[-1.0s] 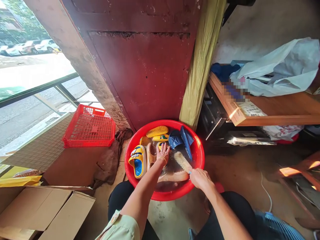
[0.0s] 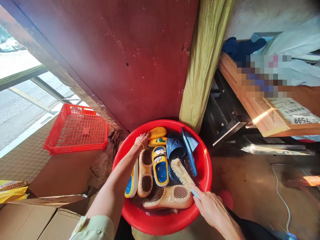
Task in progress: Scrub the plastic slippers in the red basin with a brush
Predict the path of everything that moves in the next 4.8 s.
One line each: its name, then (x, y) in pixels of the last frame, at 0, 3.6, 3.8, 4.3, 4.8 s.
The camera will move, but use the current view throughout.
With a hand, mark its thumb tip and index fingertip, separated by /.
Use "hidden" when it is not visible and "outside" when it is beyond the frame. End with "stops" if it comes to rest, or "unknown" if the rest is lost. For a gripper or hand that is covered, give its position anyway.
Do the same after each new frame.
scrub brush with blue handle: (184, 177) (161, 197) (160, 189) (163, 201) (161, 194)
left hand: (148, 142)/(150, 132) (144, 168)/(148, 164) (146, 167)/(151, 166) (147, 168)/(148, 163) (153, 174)/(144, 164)
right hand: (198, 199)/(190, 183) (171, 216)/(162, 203) (166, 202)/(160, 191) (174, 216)/(165, 208) (168, 207)/(161, 202)

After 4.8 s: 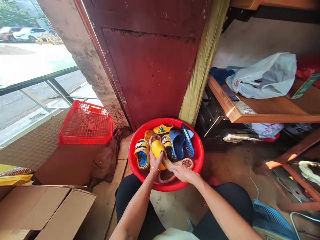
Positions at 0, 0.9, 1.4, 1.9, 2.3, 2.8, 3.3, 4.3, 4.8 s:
scrub brush with blue handle: (169, 165) (164, 150) (168, 146) (184, 143) (197, 145) (189, 146) (186, 149) (169, 161) (170, 164)
yellow slipper with green cartoon: (158, 151) hidden hidden (163, 149) (181, 135) (170, 141) stops
beige plastic sandal: hidden hidden (154, 144) (154, 144) (154, 144) (156, 147) (154, 147) (162, 149) (162, 147)
right hand: (175, 172)/(169, 171) (172, 167)/(167, 159) (171, 162)/(168, 153) (189, 157)/(186, 150) (198, 158)/(198, 153) (193, 162)/(192, 154) (192, 164)/(190, 155) (177, 176)/(171, 167) (175, 172)/(172, 166)

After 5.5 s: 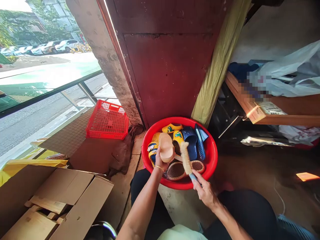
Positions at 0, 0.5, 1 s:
scrub brush with blue handle: (187, 162) (184, 141) (202, 154)
beige plastic sandal: (166, 147) (172, 148) (188, 137)
left hand: (161, 147)/(169, 147) (165, 150)/(175, 151) (190, 137)/(189, 138)
right hand: (192, 181)/(188, 172) (188, 154)/(186, 149) (203, 169)/(203, 163)

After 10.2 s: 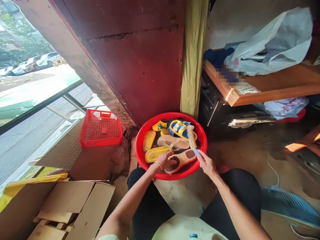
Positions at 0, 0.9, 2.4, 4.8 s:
scrub brush with blue handle: (193, 143) (177, 148) (161, 148) (169, 145)
beige plastic sandal: (180, 160) (165, 148) hidden (165, 146)
left hand: (176, 162)/(174, 154) (158, 150)/(157, 146) unknown
right hand: (199, 156)/(198, 152) (185, 167)/(182, 155) (173, 157)/(167, 151) (173, 151)/(169, 147)

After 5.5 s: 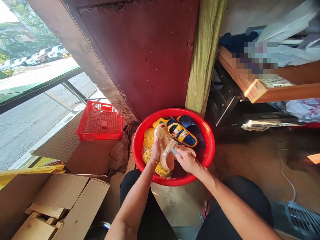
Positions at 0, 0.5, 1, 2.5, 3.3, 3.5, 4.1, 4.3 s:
scrub brush with blue handle: (171, 147) (175, 146) (175, 143) (192, 128) (194, 137) (195, 135) (178, 137) (180, 135)
beige plastic sandal: (165, 147) (159, 142) (166, 139) (183, 126) (182, 129) (182, 129) stops
left hand: (157, 138)/(159, 136) (141, 136)/(150, 131) (157, 134)/(162, 134) (185, 156)/(184, 139) (183, 154)/(188, 142) (184, 154)/(190, 143) (178, 151)/(180, 143) (162, 148)/(161, 146)
right hand: (177, 155)/(172, 151) (190, 158)/(183, 150) (187, 154)/(180, 148) (203, 141)/(202, 135) (207, 151)/(205, 145) (207, 150)/(204, 143) (194, 150)/(191, 141) (195, 148)/(190, 141)

